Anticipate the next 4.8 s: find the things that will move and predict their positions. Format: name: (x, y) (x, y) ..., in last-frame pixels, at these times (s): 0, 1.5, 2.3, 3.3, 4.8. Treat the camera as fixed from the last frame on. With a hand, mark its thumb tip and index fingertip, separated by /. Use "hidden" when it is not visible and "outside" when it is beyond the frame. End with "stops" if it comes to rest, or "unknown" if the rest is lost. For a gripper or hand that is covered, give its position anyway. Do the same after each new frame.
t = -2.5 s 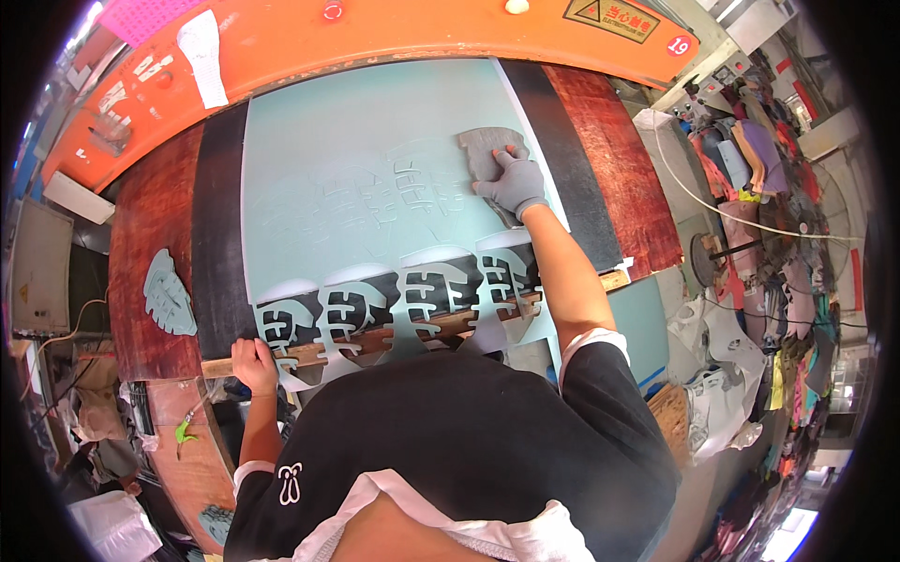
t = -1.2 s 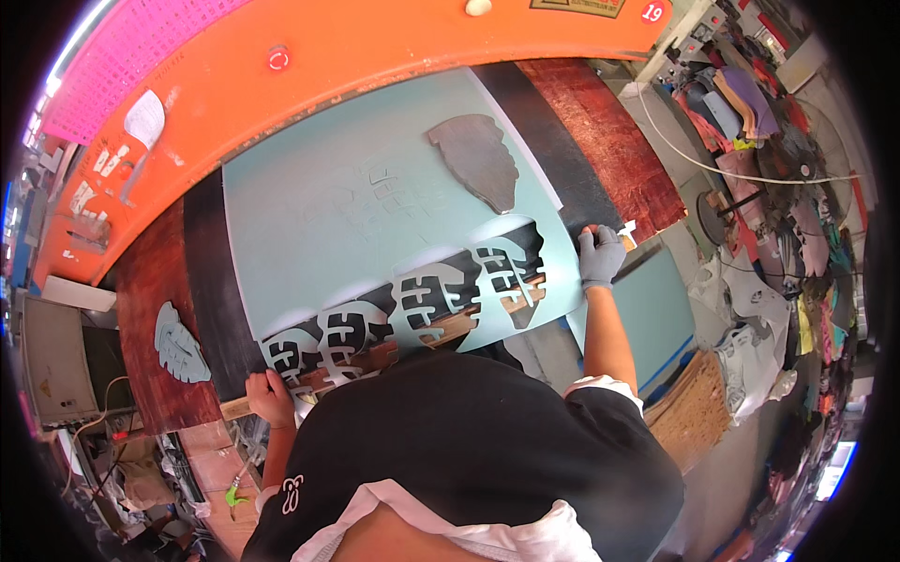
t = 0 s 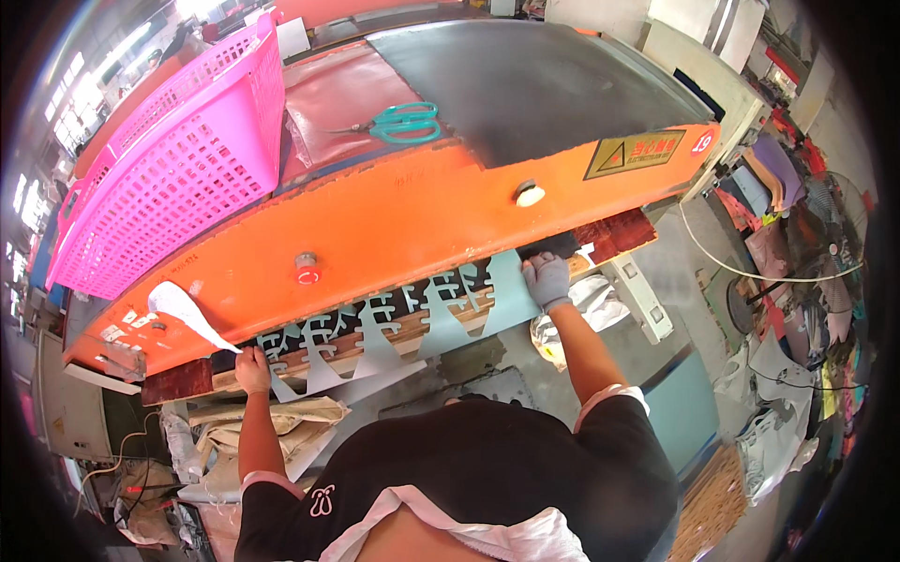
grey metal cutting die: hidden (574, 393) (624, 435) stops
large teal sheet: (394, 320) (422, 418) (429, 423) (411, 435) (421, 438)
red wooden sliding board with black mat: (394, 312) (424, 402) (415, 394) stops
left hand: (256, 347)/(255, 356) (328, 544)/(330, 553) (315, 523)/(317, 527) (309, 521)/(343, 509) (437, 533)/(458, 530)
right hand: (525, 265)/(531, 266) (576, 370)/(576, 340) (595, 431)/(591, 433) (399, 541)/(369, 522) (425, 493)/(422, 485)

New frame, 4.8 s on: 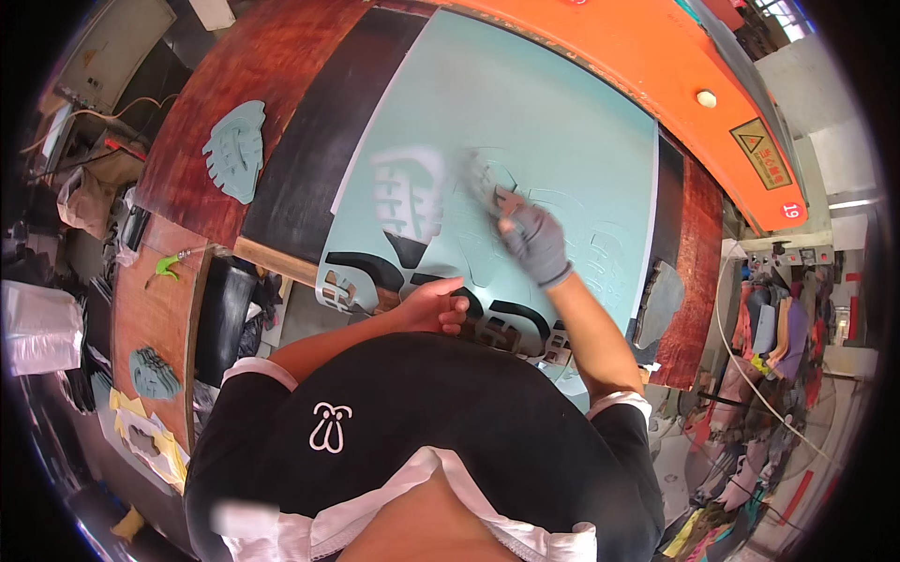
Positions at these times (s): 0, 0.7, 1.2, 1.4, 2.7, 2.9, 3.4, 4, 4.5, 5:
large teal sheet: (499, 197) (507, 177) (492, 185) (488, 187) (496, 195) (498, 187) (508, 201) (514, 202) (505, 193) (504, 192)
bunch of teal cut pieces: (489, 183) (487, 199) (539, 99) (567, 85) (583, 194) (604, 150) (647, 217) (598, 307) (614, 232) (753, 179)
left hand: (459, 287)/(477, 299) (462, 262)/(484, 269) (460, 264)/(480, 273) (451, 268)/(475, 278) (519, 294)/(532, 298) (516, 294)/(532, 302) (501, 311)/(509, 317) (586, 325)/(596, 332) (577, 288)/(579, 276) (573, 276)/(566, 263)
right hand: (499, 227)/(505, 216) (492, 184)/(490, 173) (577, 68)/(573, 71) (615, 65)/(615, 77) (627, 188)/(616, 195) (640, 113)/(635, 117) (639, 260)/(643, 248) (598, 327)/(609, 304) (637, 232)/(634, 232) (765, 173)/(759, 169)

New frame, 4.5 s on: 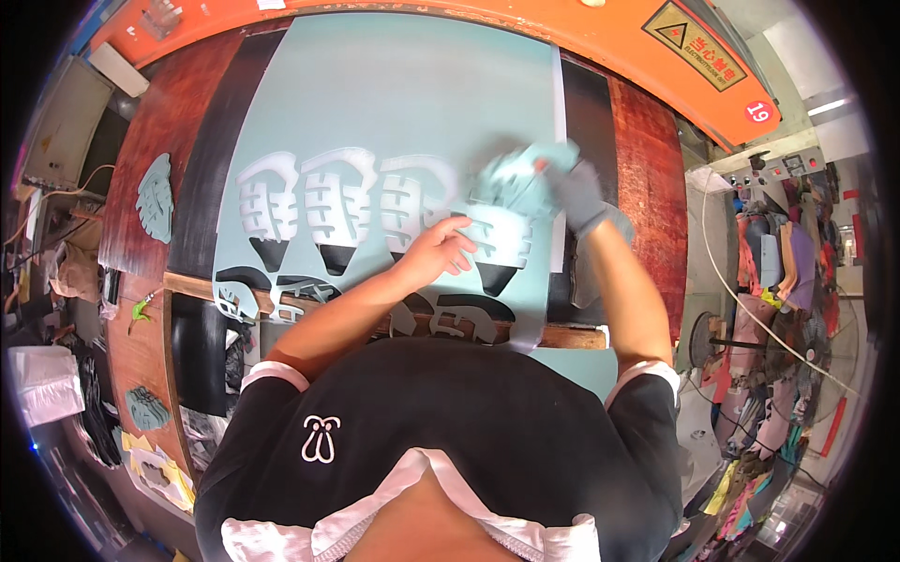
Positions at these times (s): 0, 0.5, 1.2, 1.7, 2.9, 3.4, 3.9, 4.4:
large teal sheet: (394, 169) (397, 167) (391, 136) (391, 136) (391, 136) (397, 168) (386, 196) (394, 183)
bunch of teal cut pieces: (517, 177) (669, 65) (410, 206) (296, 196) (152, 199) stops
left hand: (469, 249)/(475, 236) (462, 236)/(463, 224) (385, 213)/(386, 159) (268, 190)/(273, 160) (215, 282)/(209, 264) (227, 244)/(233, 254) (225, 307)/(226, 304) (226, 227)/(228, 230)
right hand: (538, 170)/(541, 172) (680, 50)/(677, 53) (373, 214)/(377, 189) (277, 210)/(283, 182) (302, 181)/(300, 158) (564, 297)/(561, 299) (550, 361)/(550, 365) (562, 290)/(556, 296)

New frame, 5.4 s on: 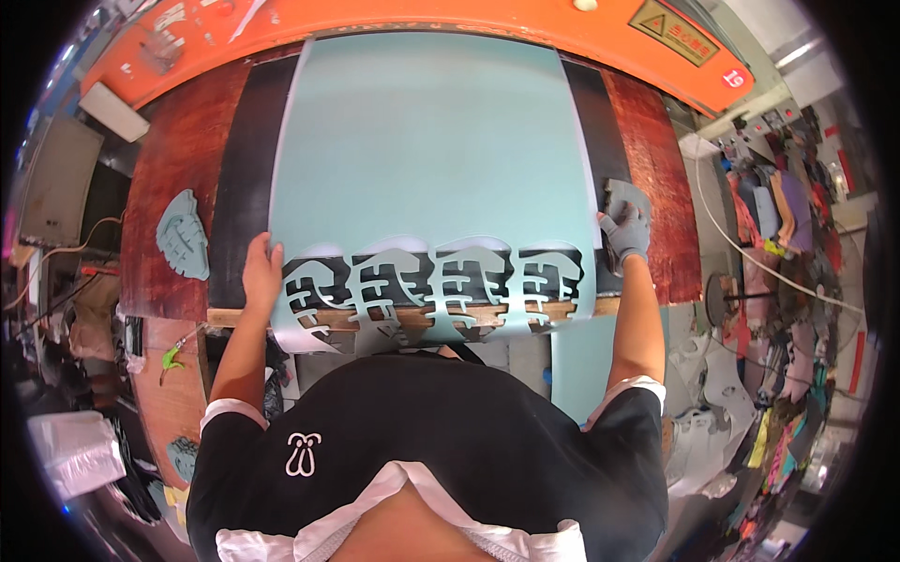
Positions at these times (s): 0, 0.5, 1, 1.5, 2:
grey metal cutting die: (627, 219) (626, 213) (489, 159) (301, 183) (312, 179)
large teal sheet: (433, 183) (408, 196) (393, 173) (408, 174) (408, 174)
left hand: (276, 245)/(267, 234) (277, 245)/(273, 230) (287, 245)/(281, 231) (290, 248)/(285, 234) (296, 173)/(289, 154)
right hand: (601, 216)/(635, 202) (611, 216)/(642, 196) (490, 148)/(519, 119) (314, 186)/(344, 138) (358, 247)/(352, 179)

